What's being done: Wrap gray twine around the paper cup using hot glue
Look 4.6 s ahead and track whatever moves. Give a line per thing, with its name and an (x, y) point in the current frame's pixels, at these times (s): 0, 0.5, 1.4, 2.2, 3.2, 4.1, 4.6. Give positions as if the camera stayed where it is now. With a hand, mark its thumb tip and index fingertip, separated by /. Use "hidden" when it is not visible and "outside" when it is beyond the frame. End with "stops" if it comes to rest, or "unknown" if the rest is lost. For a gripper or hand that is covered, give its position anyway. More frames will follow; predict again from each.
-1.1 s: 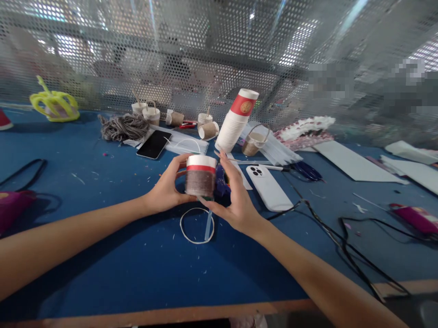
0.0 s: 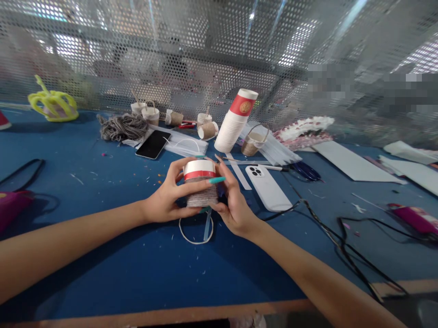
twine-wrapped paper cup with red band: (201, 183) (202, 181) (172, 157) stops
bundle of gray twine: (123, 127) (123, 127) (123, 127) (123, 127) (123, 127) (147, 129) (149, 132)
left hand: (200, 208)/(211, 181) (197, 213)/(178, 143) (171, 149)/(179, 151) (186, 164)/(175, 146) (143, 130)/(153, 121) (149, 114)/(158, 111) (152, 109)/(158, 116)
right hand: (212, 206)/(224, 157) (213, 206)/(223, 158) (203, 197)/(213, 163) (206, 197)/(207, 169) (209, 191)/(210, 171) (161, 117)/(160, 109) (161, 128)/(159, 122)

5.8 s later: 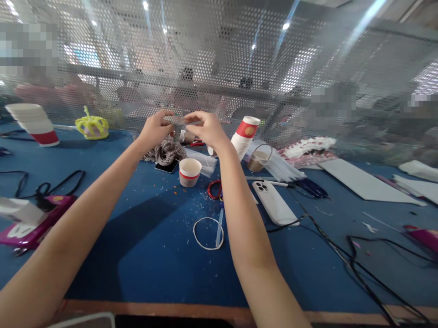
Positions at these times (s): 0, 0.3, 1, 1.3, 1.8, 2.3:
bundle of gray twine: (164, 150) (164, 148) (167, 152) (167, 154) (162, 151) (149, 147)
left hand: (170, 128)/(174, 116) (167, 124)/(175, 113) (177, 115)/(177, 109) (182, 127)/(184, 125) (164, 150)/(162, 146) (172, 146)/(170, 134)
right hand: (187, 128)/(182, 119) (176, 132)/(176, 115) (180, 130)/(179, 129) (187, 131)/(183, 133) (223, 124)/(221, 125) unknown

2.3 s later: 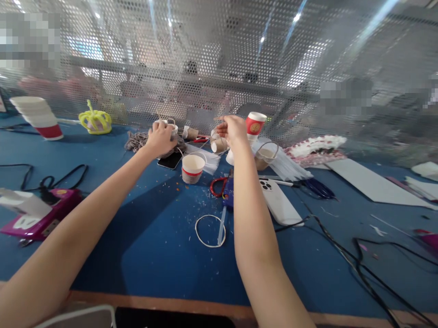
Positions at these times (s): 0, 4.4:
bundle of gray twine: (152, 143) (165, 149)

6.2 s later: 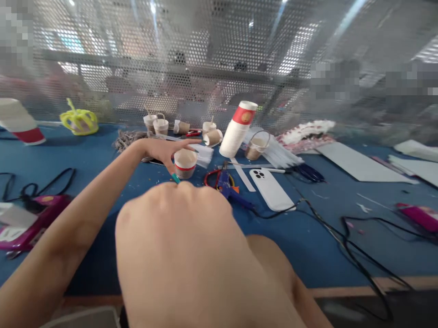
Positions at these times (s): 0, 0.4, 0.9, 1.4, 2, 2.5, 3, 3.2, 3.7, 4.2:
twine-wrapped paper cup with red band: (185, 164) (190, 160) (198, 155) (201, 184) (168, 163) (171, 164) (177, 168) (181, 172) (183, 171) (195, 190)
strand of gray twine: hidden (181, 199) (182, 208) stops

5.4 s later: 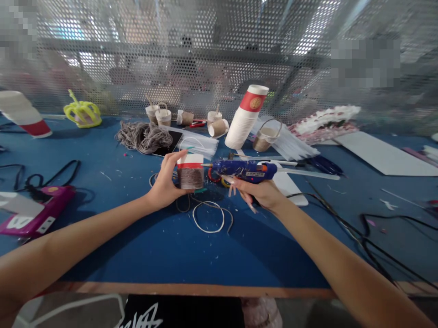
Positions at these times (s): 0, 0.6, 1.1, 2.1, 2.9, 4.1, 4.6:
strand of gray twine: (186, 202) (186, 202) (186, 202) (186, 202) (186, 202) (196, 200) (214, 182)
blue hot glue gun: (244, 171) (238, 178) (238, 178) (239, 177) (245, 170) (243, 175) (243, 175)
left hand: (196, 188)/(187, 152) (197, 189)/(188, 156) (198, 188)/(192, 154) (197, 188)/(188, 155) (194, 183)/(178, 152) (198, 188)/(181, 155) (195, 200)/(181, 158)
right hand: (226, 179)/(234, 191) (221, 187)/(230, 197) (223, 188)/(235, 197) (225, 188)/(241, 200) (231, 176)/(236, 184) (225, 201)/(220, 201) (233, 170)/(225, 167)

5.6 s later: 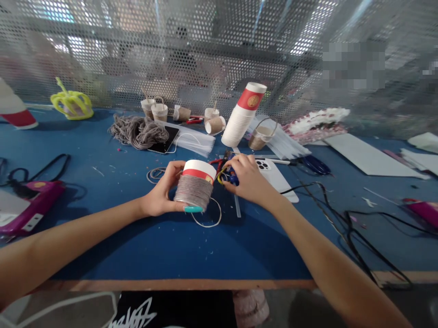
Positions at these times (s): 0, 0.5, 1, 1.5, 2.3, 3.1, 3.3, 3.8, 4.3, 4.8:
twine-wrapped paper cup with red band: (195, 186) (199, 196) (193, 178) (198, 184) (199, 187) stops
strand of gray twine: (219, 175) (221, 162) (231, 165) (225, 167) (226, 166) (233, 172) (228, 171) (226, 166) (220, 168) (214, 172)
left hand: (190, 209)/(190, 168) (191, 225)/(194, 174) (193, 205)/(183, 161) (200, 207)/(189, 165) (201, 209)/(195, 171) (201, 208)/(194, 171) (202, 209)/(196, 169) stops
right hand: (223, 179)/(222, 170) (241, 154)/(234, 149) (259, 141)/(259, 133) (243, 152)/(240, 144) (243, 155)/(240, 156) (242, 152)/(241, 151) (235, 155)/(235, 153) (235, 155)/(233, 152) (228, 152)/(228, 149) (208, 155)/(205, 148)

